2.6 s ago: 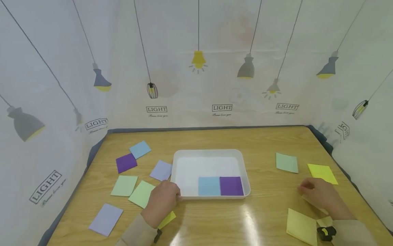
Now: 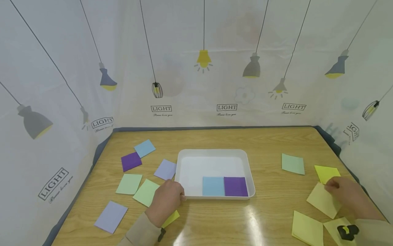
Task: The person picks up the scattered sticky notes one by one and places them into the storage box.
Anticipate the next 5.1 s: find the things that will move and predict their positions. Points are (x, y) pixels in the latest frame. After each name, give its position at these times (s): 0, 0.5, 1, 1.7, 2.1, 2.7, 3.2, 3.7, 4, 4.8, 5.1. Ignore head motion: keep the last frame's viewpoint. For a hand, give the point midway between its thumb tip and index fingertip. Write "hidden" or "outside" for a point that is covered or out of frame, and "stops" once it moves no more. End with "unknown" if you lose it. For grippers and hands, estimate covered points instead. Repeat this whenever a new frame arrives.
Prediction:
pale yellow sticky note pad: (324, 200) (322, 192) (315, 189) (288, 178) (283, 177) (272, 173) (263, 167) (247, 165) (239, 165) (234, 167) (233, 166)
right hand: (320, 183) (320, 176) (312, 173) (284, 166) (280, 165) (270, 161) (258, 156) (244, 154) (236, 155) (229, 156) (228, 155)

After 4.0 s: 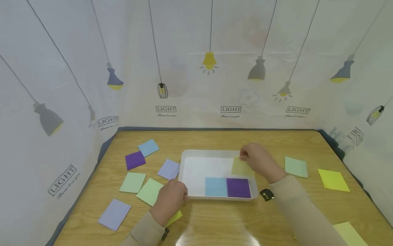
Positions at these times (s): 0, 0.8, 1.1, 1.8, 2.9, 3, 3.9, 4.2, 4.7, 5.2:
right hand: (240, 157) (233, 157) (231, 157) (231, 156) (230, 156) (230, 156) (233, 155) (236, 158) (239, 162) (246, 167)

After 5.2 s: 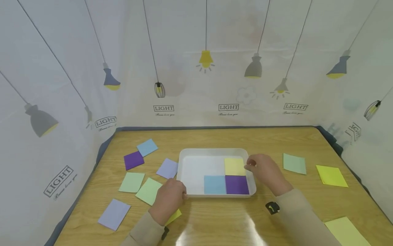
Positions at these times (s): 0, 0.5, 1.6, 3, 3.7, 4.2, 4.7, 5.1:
pale yellow sticky note pad: hidden hidden (306, 228) (306, 228) (308, 229) (309, 228) (309, 226) (306, 213)
right hand: (244, 165) (254, 171) (274, 185) (292, 206) (292, 207) (294, 206) (297, 202) (296, 192)

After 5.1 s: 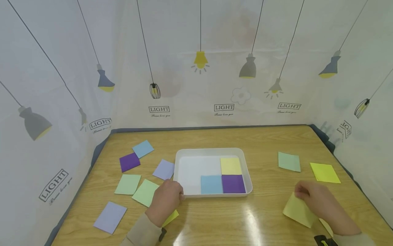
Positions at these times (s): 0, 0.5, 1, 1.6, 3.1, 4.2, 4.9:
pale yellow sticky note pad: (301, 210) (294, 203) (283, 190) (269, 182) (241, 171) (231, 165) (231, 165)
right hand: (291, 190) (285, 184) (274, 174) (261, 166) (233, 156) (222, 154) (223, 156)

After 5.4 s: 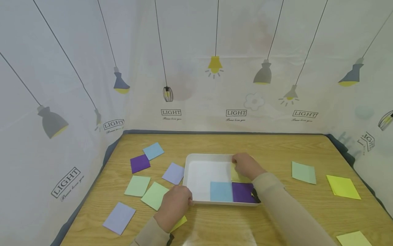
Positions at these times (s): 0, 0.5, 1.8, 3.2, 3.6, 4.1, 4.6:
right hand: (234, 163) (233, 164) (238, 164) (261, 177) (269, 182) (280, 190) (294, 197)

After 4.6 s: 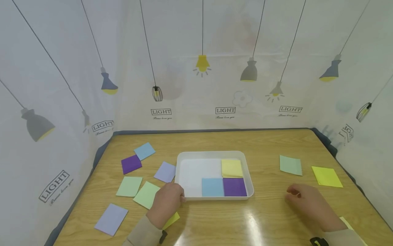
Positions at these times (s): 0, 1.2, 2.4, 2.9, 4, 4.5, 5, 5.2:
pale yellow sticky note pad: (345, 225) (345, 225) (345, 225) (341, 233) (335, 231) (329, 219) (310, 198) (303, 193)
right hand: (281, 189) (313, 208) (315, 211) (316, 213) (318, 210) (313, 196) (295, 180) (288, 176)

